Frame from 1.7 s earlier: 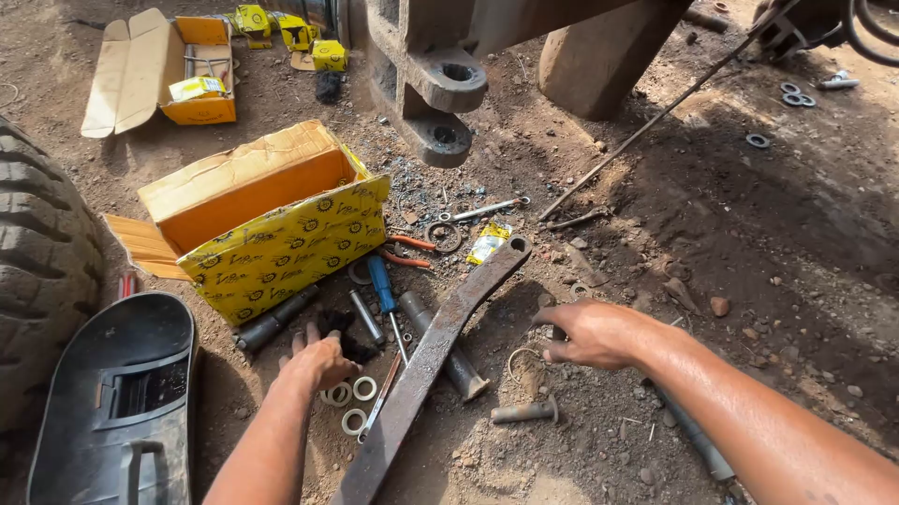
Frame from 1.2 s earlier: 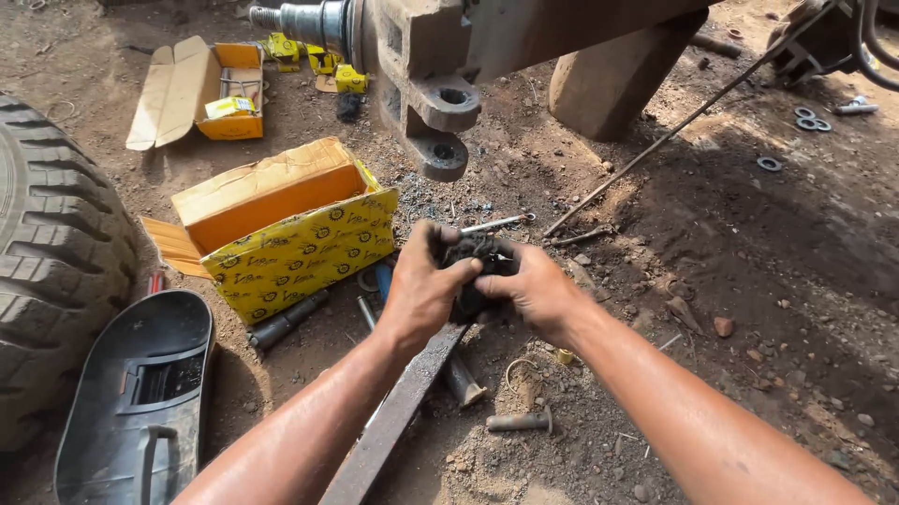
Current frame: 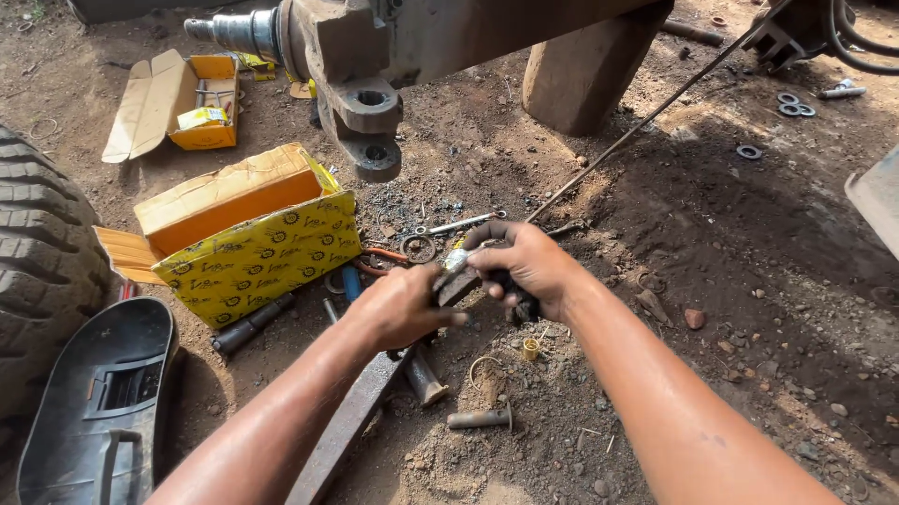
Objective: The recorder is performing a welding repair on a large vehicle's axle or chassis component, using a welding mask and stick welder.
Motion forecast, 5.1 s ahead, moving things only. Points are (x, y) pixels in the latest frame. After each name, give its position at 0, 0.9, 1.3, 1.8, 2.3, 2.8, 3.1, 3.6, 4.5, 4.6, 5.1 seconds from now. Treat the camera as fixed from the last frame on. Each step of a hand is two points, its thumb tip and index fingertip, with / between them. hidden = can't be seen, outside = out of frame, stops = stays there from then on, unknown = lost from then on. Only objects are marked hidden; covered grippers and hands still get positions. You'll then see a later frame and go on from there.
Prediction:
black rag: (517, 297) (506, 244) (491, 224) (474, 243) (477, 246) (494, 233) (471, 234) (477, 226) (488, 214) (490, 224) (474, 245)
long curved steel bar with eye hole: (379, 372) (396, 315) (411, 324) stops
left hand: (462, 322)/(437, 299) (396, 275)/(377, 286) (391, 348)/(378, 327) (368, 352)/(369, 340) (377, 346)/(370, 336) (375, 346)/(367, 338) (375, 344)/(367, 336) (375, 347)/(364, 340) (367, 345)/(365, 344) stops
right hand: (472, 260)/(470, 252) (505, 241)/(502, 225) (491, 222)/(485, 214) (483, 244)/(481, 241) (492, 236)/(477, 239) (491, 245)/(500, 245) (471, 240)/(479, 240) (488, 255)/(487, 256) (496, 207)/(496, 207) (486, 222)/(484, 220) (476, 264)/(478, 249)

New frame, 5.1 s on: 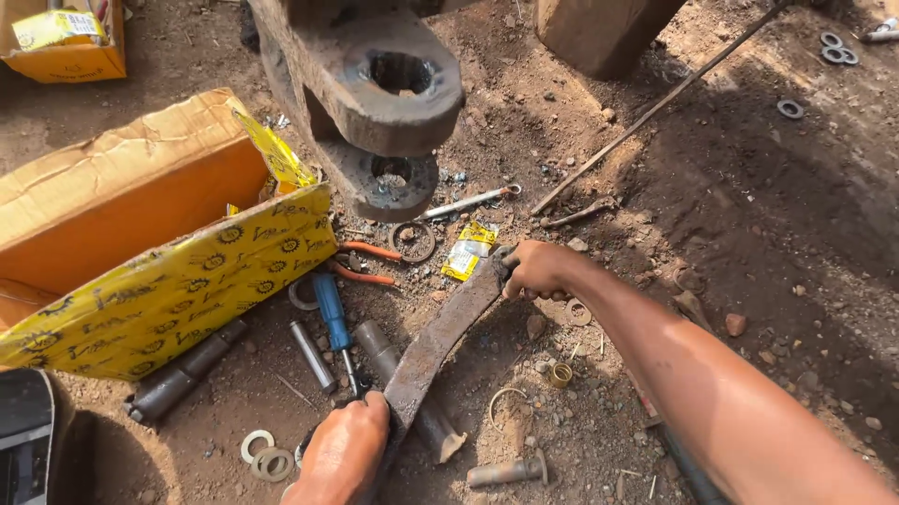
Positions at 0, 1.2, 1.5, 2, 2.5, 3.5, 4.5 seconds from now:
right hand: (512, 295)/(507, 267) (523, 253)/(511, 253) (534, 264)/(510, 263) (524, 283)/(521, 276) (532, 264)/(531, 273) (507, 272)/(527, 280) (495, 291)/(500, 271)

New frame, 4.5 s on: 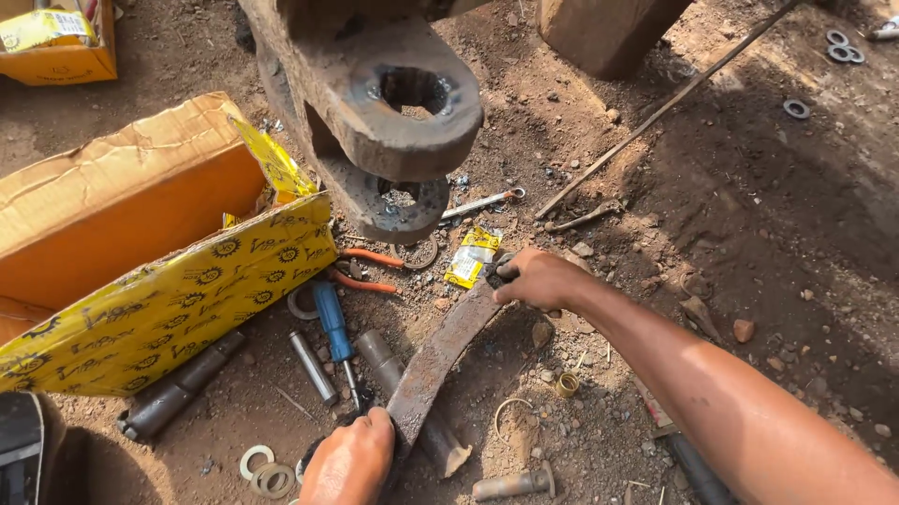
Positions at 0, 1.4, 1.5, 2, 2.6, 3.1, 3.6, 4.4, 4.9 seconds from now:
black rag: (501, 269) (505, 265) (505, 270) hidden hidden (553, 247) (532, 291) (510, 272) (550, 228)
right hand: (501, 300)/(505, 279) (511, 295)/(519, 286) (516, 296)/(527, 294) (538, 293)/(537, 296) (532, 261)/(530, 266) (546, 255)/(539, 257) (522, 302)/(509, 279) (525, 281)/(532, 288) (555, 225)/(544, 224)

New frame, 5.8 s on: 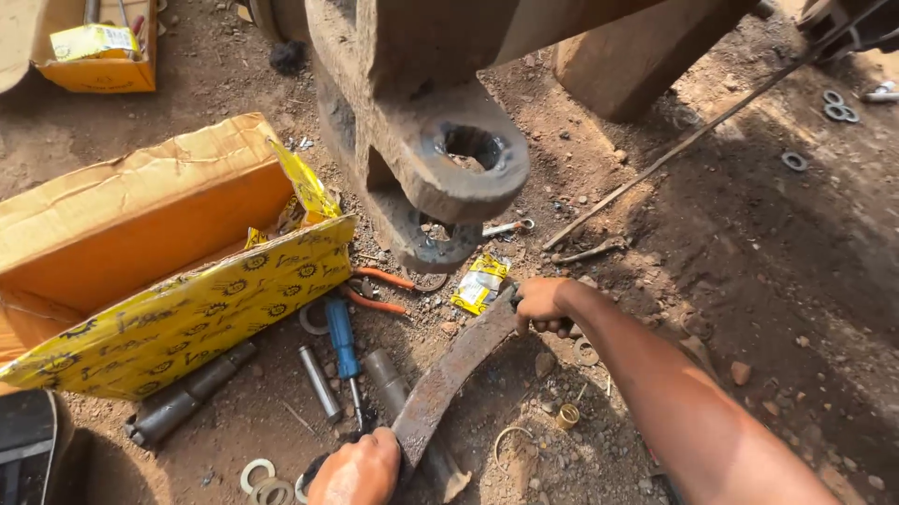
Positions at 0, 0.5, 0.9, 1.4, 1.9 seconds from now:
black rag: (520, 302) (515, 294) (540, 273) (512, 291) (513, 289)
long curved steel bar with eye hole: (428, 400) (428, 398) (416, 387) (422, 384) (406, 395)
left hand: (378, 454)/(374, 453) (376, 456)/(372, 453) (372, 454)/(366, 446) (368, 440)/(369, 436) (347, 458)/(348, 450)
right hand: (525, 333)/(522, 318) (511, 301)/(514, 303) (541, 272)/(540, 254) (513, 272)/(492, 275) (521, 284)/(514, 279)

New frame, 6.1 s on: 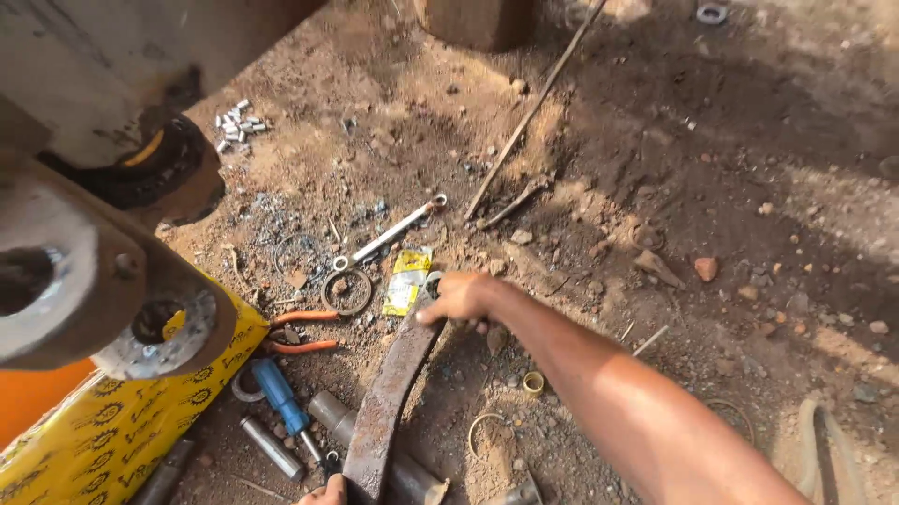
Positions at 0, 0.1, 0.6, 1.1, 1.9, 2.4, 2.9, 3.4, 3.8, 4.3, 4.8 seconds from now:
black rag: (434, 286) (428, 285) (445, 242) (427, 296) (424, 294) (422, 294) (421, 294) hidden hidden hidden (453, 313)
long curved steel bar with eye hole: (381, 405) (377, 403) (374, 399) (373, 420) (379, 421) (367, 434) stops
left hand: (339, 478)/(339, 474) (335, 479)/(336, 465) (341, 499)/(337, 468) outside/(334, 497) outside outside/(326, 503) outside outside outside outside outside
right hand: (431, 325)/(447, 332) (426, 309)/(441, 318) (447, 246)/(448, 231) (450, 305)/(421, 301) (444, 289)/(433, 294) (444, 300)/(460, 300) (438, 282)/(445, 292) (443, 299)/(422, 305) (453, 309)/(452, 306) (448, 310)/(456, 319) (458, 322)/(441, 292)

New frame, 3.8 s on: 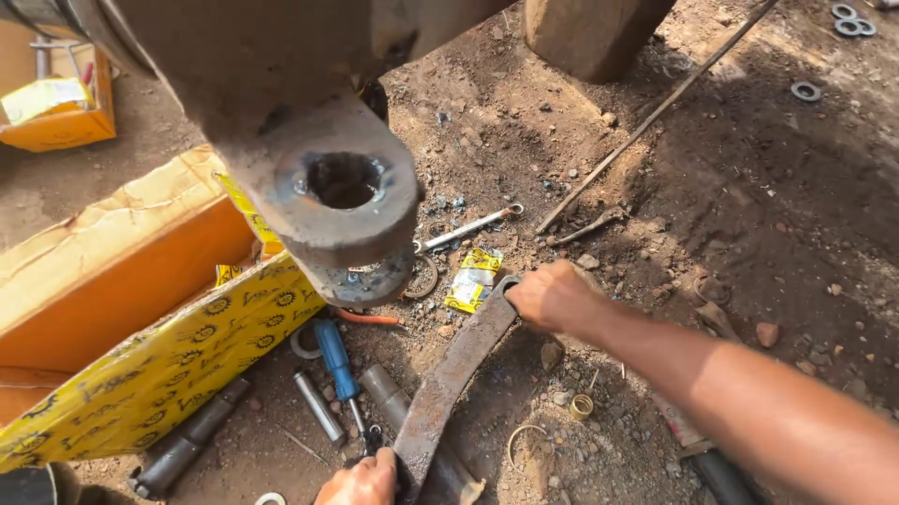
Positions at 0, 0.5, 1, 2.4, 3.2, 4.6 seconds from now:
black rag: hidden hidden (530, 307) (504, 278) (501, 282) (591, 256)
right hand: (539, 302)/(535, 301) (538, 302)/(540, 312) (536, 316)/(522, 286) (516, 288)/(520, 278) (498, 309)/(507, 279) (602, 312)/(597, 310)

